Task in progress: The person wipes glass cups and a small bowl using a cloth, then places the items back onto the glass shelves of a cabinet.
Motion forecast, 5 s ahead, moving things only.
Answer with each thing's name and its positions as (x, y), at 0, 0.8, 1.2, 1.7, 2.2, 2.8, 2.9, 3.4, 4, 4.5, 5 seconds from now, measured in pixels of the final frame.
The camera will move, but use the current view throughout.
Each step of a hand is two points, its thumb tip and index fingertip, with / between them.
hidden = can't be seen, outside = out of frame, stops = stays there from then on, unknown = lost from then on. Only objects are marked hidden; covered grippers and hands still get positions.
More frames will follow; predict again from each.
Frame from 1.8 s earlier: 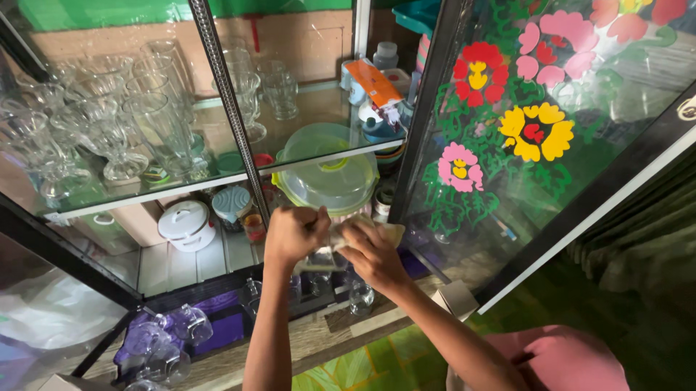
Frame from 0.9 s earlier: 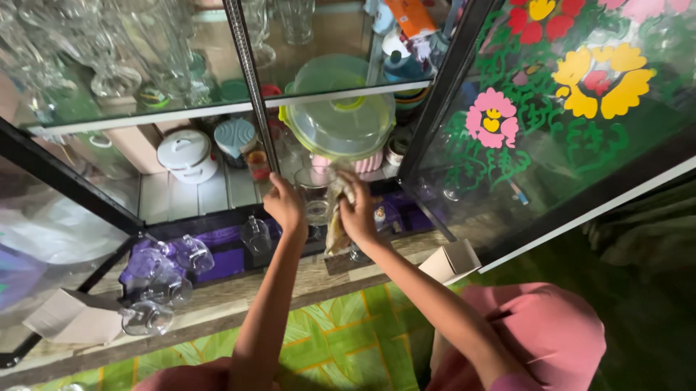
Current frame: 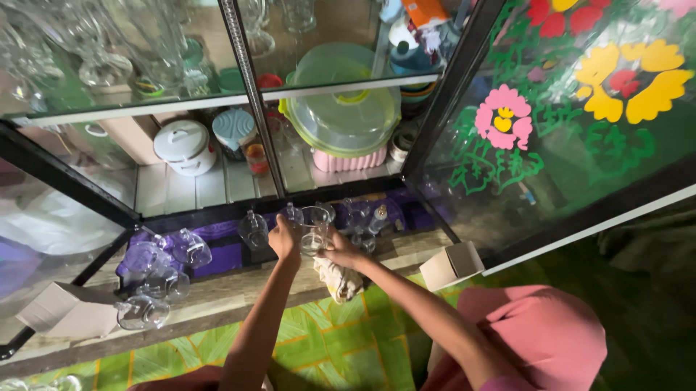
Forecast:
clear glass mug: (313, 228) (351, 88) (343, 53) (327, 46) (325, 43) (325, 44) (325, 42) (321, 30) (312, 20) (310, 18) (307, 14)
left hand: (279, 215)/(296, 228) (334, 113)/(325, 86) (344, 95)/(322, 32) (334, 71)/(304, 19) (323, 60)/(303, 25) (322, 61)/(304, 28) (319, 61)/(303, 28) (312, 57)/(288, 13) (303, 39)/(288, 11) (304, 38)/(288, 10) (303, 33)/(285, 13)
right hand: (314, 255)/(315, 224) (337, 110)/(369, 73) (340, 78)/(363, 24) (327, 67)/(348, 16) (320, 58)/(350, 19) (319, 55)/(348, 17) (319, 53)/(346, 16) (316, 48)/(342, 14) (307, 41)/(330, 8) (307, 41)/(329, 8) (306, 38)/(323, 4)

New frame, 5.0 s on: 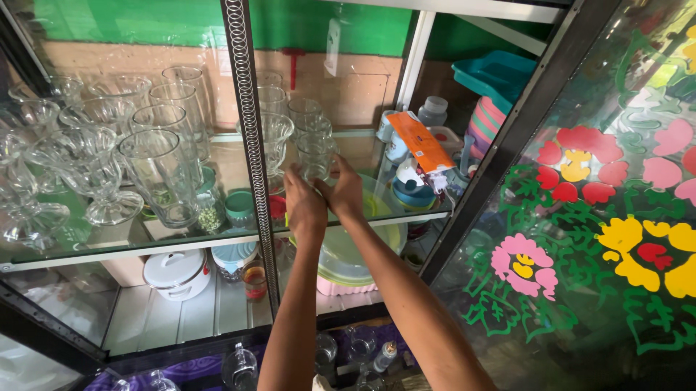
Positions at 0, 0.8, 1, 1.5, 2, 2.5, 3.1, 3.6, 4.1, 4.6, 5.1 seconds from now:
cream cloth with yellow marks: (321, 384) (321, 384) (321, 384) (321, 384) (321, 384) (321, 384) outside outside outside outside (291, 388)
clear glass mug: (370, 381) (370, 381) (370, 381) (370, 381) (370, 381) (370, 381) (370, 381) (370, 381) outside outside (280, 368)
left hand: (310, 181)/(295, 164) (313, 184)/(300, 162) (314, 188)/(300, 162) (313, 183)/(300, 163) (306, 191)/(295, 168) (315, 314)/(329, 283) outside outside outside/(352, 371) outside (273, 372)/(290, 355)
right hand: (313, 181)/(332, 152) (311, 178)/(334, 149) (311, 178)/(334, 150) (312, 178)/(330, 149) (334, 191)/(352, 158) (344, 281)/(344, 250) outside outside outside outside outside

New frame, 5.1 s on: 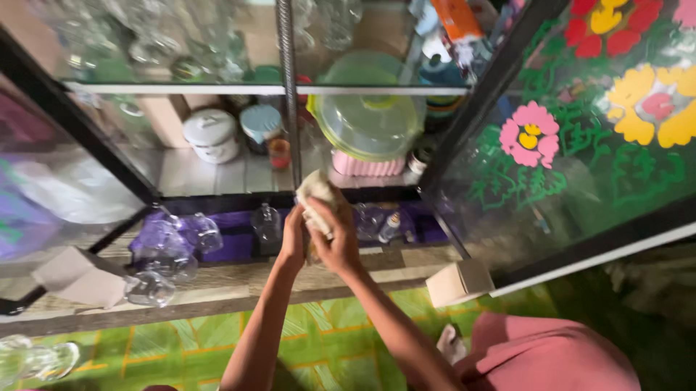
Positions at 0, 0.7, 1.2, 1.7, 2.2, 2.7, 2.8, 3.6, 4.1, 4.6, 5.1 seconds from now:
cream cloth with yellow marks: (319, 206) (324, 191) (334, 191) (315, 187) (318, 181) (343, 193) (336, 187) (331, 189) (311, 187) (313, 235) (233, 211)
clear glass mug: (306, 217) (298, 209) (302, 194) (299, 205) (297, 189) (314, 191) (301, 193) (300, 194) (288, 199) (272, 194) (198, 207)
left hand: (302, 203)/(316, 196) (291, 199)/(295, 185) (306, 181)/(295, 178) (303, 193)/(317, 179) (305, 199)/(302, 178) (313, 197)/(312, 172) (323, 197)/(301, 173) (320, 206)/(299, 186) (305, 201)/(297, 183) (308, 211)/(260, 170) (216, 222)/(188, 177)
right hand: (312, 221)/(308, 197) (321, 199)/(315, 177) (339, 200)/(342, 179) (309, 213)/(305, 191) (312, 209)/(314, 180) (344, 183)/(345, 158) (333, 198)/(340, 171) (330, 202)/(329, 176) (312, 205)/(310, 179) (302, 204)/(295, 190) (243, 218)/(219, 196)

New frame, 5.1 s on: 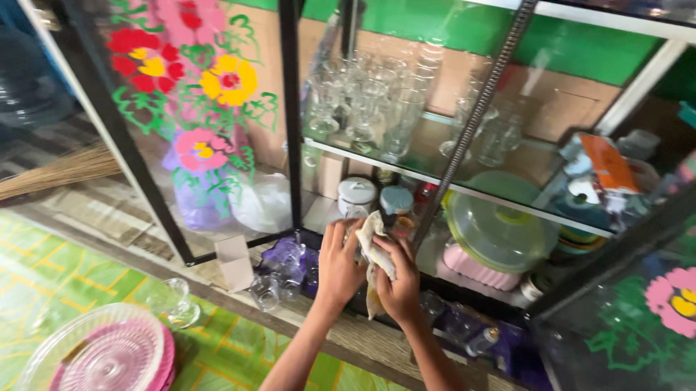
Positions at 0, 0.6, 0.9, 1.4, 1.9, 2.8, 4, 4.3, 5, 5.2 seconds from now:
cream cloth with yellow marks: (374, 253) (353, 245) (370, 266) (366, 260) (351, 260) (359, 262) (358, 262) (352, 262) (342, 267) (347, 262)
clear glass mug: (353, 241) (338, 214) (342, 219) (347, 218) (339, 227) (332, 238) (329, 227) (337, 239) (320, 245) (321, 241)
left hand: (363, 256)/(365, 218) (333, 232)/(353, 203) (343, 234)/(360, 208) (351, 239)/(363, 203) (331, 228)/(337, 193) (332, 227)/(344, 195) (331, 237)/(348, 203) (329, 249)/(340, 219) (320, 272)/(321, 210) (324, 273)/(320, 196)
right hand: (384, 260)/(378, 238) (351, 257)/(339, 235) (358, 262)/(352, 244) (353, 252)/(358, 232) (341, 264)/(341, 238) (350, 246)/(347, 230) (347, 253)/(349, 235) (342, 269)/(338, 243) (330, 276)/(328, 257) (333, 272)/(337, 255)

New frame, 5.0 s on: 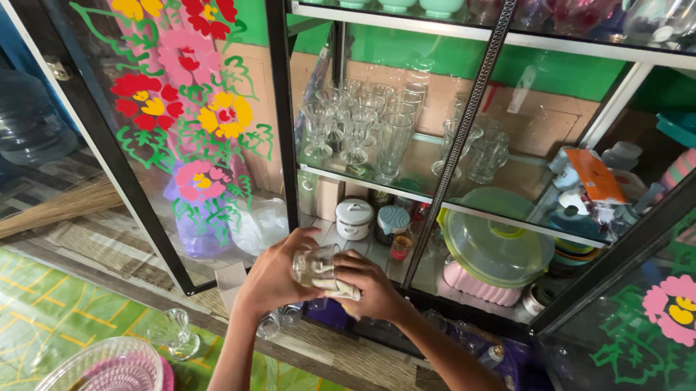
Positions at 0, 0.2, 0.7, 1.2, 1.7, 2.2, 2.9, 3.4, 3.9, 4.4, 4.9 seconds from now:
cream cloth with yellow marks: (340, 288) (345, 283) (358, 281) (355, 269) (350, 251) (335, 262) (356, 286) (339, 254) (363, 262) (375, 278) (385, 253)
clear glass mug: (318, 266) (318, 262) (331, 237) (326, 241) (320, 258) (310, 241) (318, 252) (318, 255) (345, 260) (356, 263) (350, 269)
left hand: (318, 293)/(317, 232) (322, 294)/(316, 219) (331, 260)/(337, 232) (327, 264)/(323, 222) (333, 278)/(324, 228) (310, 247)/(296, 219) (322, 246)/(297, 223) (313, 251)/(312, 230) (347, 256)/(335, 235) (371, 267)/(346, 235) (339, 257)/(347, 236)
right hand: (329, 297)/(326, 278) (332, 293)/(335, 276) (346, 268)/(346, 259) (347, 281)/(340, 256) (355, 259)/(337, 246) (345, 276)/(336, 246) (359, 262)/(349, 254) (343, 274)/(337, 255) (371, 257)/(368, 250) (378, 261)/(377, 261) (397, 246)/(398, 234)

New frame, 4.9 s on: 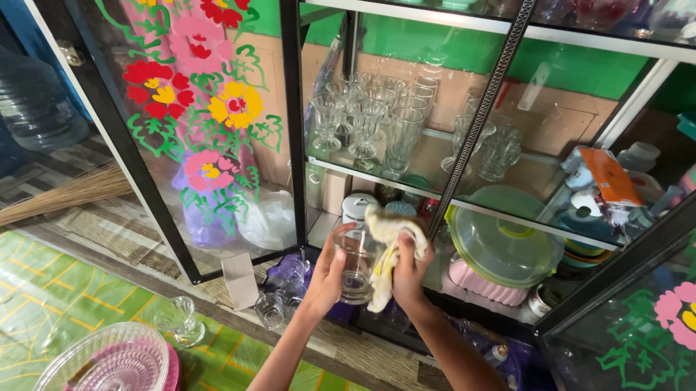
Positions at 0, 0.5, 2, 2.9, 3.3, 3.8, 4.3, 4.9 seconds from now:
cream cloth with yellow marks: (389, 248) (361, 308) (377, 287) (363, 285) (367, 282) (355, 271) (354, 277) (351, 259)
clear glass mug: (355, 263) (333, 243) (339, 236) (351, 245) (342, 249) (336, 258) (329, 257) (319, 261)
left hand: (344, 250)/(352, 229) (366, 262)/(318, 221) (342, 258)/(361, 227) (337, 254)/(343, 214) (339, 256)/(340, 223) (326, 267)/(341, 230) (316, 256)/(331, 224) (319, 272)/(323, 224)
right hand: (402, 241)/(403, 229) (356, 264)/(340, 259) (380, 264)/(364, 262) (347, 281)/(352, 257) (354, 267)/(356, 253) (356, 271)/(333, 268) (345, 282)/(335, 258) (358, 271)/(343, 251)

